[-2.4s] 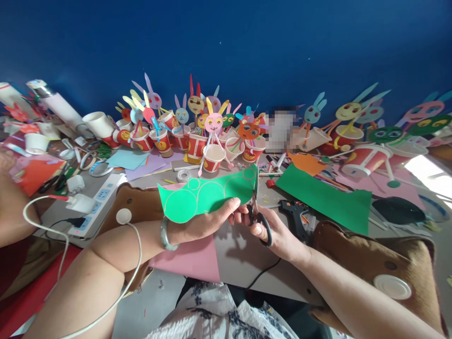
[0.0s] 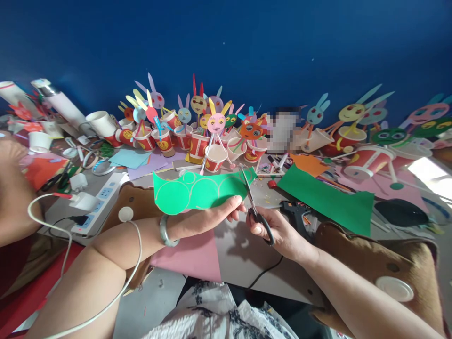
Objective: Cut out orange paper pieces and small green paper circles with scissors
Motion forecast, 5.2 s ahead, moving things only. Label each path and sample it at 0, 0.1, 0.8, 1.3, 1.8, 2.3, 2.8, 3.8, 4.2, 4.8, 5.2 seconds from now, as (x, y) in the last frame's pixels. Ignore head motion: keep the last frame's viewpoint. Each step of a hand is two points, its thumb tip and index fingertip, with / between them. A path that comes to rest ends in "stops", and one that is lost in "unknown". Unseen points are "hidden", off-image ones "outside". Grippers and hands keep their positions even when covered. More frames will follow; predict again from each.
green paper strip with traced circles: (203, 192) (203, 191) (204, 191) (204, 189) (206, 190) (206, 187) (207, 181) (209, 178) (213, 175) (214, 174) (215, 172)
left hand: (239, 196)/(243, 213) (241, 197)/(243, 214) (243, 198)/(242, 216) (242, 198)/(241, 215) (244, 205)/(239, 220) (243, 204)/(238, 219) (241, 201)/(239, 216) (239, 201)/(237, 217) (241, 200)/(238, 216) (240, 201)/(236, 217) (239, 199)/(234, 217)

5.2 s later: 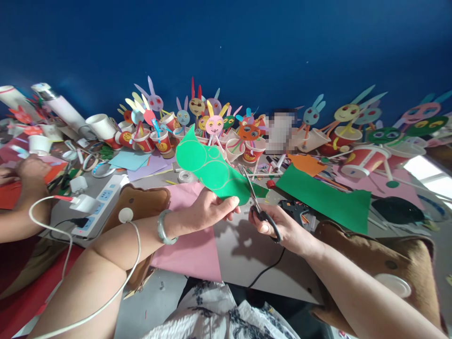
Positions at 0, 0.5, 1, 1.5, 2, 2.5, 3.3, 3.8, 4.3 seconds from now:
green paper strip with traced circles: (214, 172) (217, 171) (217, 169) (220, 166) (224, 162) (226, 162) (232, 158) (236, 159) (238, 158)
left hand: (238, 199)/(233, 217) (243, 200)/(238, 212) (242, 200)/(237, 212) (242, 199)/(236, 214) (242, 195)/(233, 208) (243, 198)/(235, 212) (238, 193)/(233, 205) stops

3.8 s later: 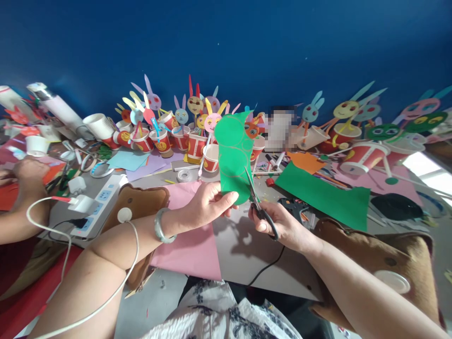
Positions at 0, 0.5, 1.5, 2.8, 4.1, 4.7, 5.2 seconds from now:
green paper strip with traced circles: (234, 157) (237, 157) (244, 159) (254, 157) (266, 162) (283, 169) (277, 174)

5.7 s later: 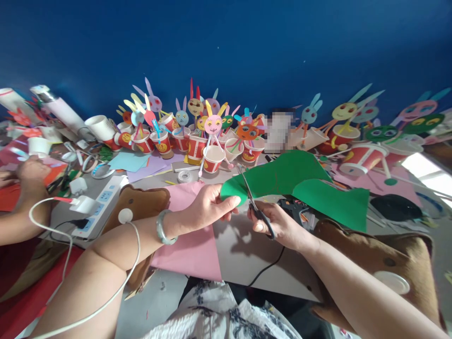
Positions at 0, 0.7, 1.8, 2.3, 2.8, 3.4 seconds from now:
green paper strip with traced circles: (279, 177) (283, 185) (280, 188) (281, 190) (282, 193) (277, 194)

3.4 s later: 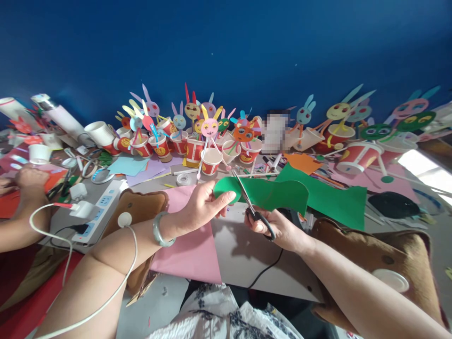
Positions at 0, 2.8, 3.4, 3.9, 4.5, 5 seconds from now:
black-handled scissors: (251, 207) hidden (254, 209) (256, 209) (256, 199) (272, 188)
green paper strip with traced circles: (273, 194) (274, 213) (273, 214) (271, 211) (260, 181) (260, 181)
small green paper circle: (227, 189) (223, 188) (222, 186) (220, 185) (220, 184) (221, 199)
left hand: (234, 193)/(226, 199) (229, 193)/(219, 200) (227, 191)/(214, 198) (225, 189)/(216, 196) (224, 189)/(219, 193) (218, 196)/(222, 199)

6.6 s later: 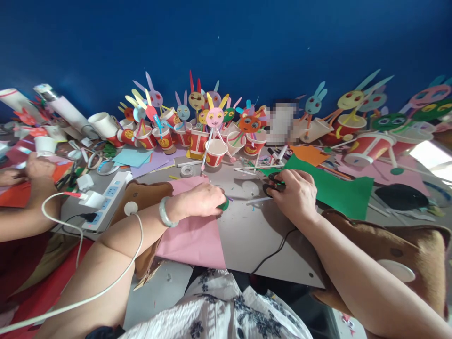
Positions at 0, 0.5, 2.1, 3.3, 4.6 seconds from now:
black-handled scissors: (268, 181) (267, 183) (256, 238) (287, 179) (286, 183)
green paper strip with traced circles: (271, 171) (270, 173) (240, 195) (243, 173) (245, 162)
left hand: (220, 210)/(216, 208) (220, 228)/(215, 215) (239, 173)/(233, 190) (238, 180)/(233, 192) (241, 181)/(232, 183)
right hand: (270, 186)/(273, 184) (271, 186)/(273, 186) (256, 214)/(263, 225) (261, 188)/(270, 192) (260, 193)/(262, 197)

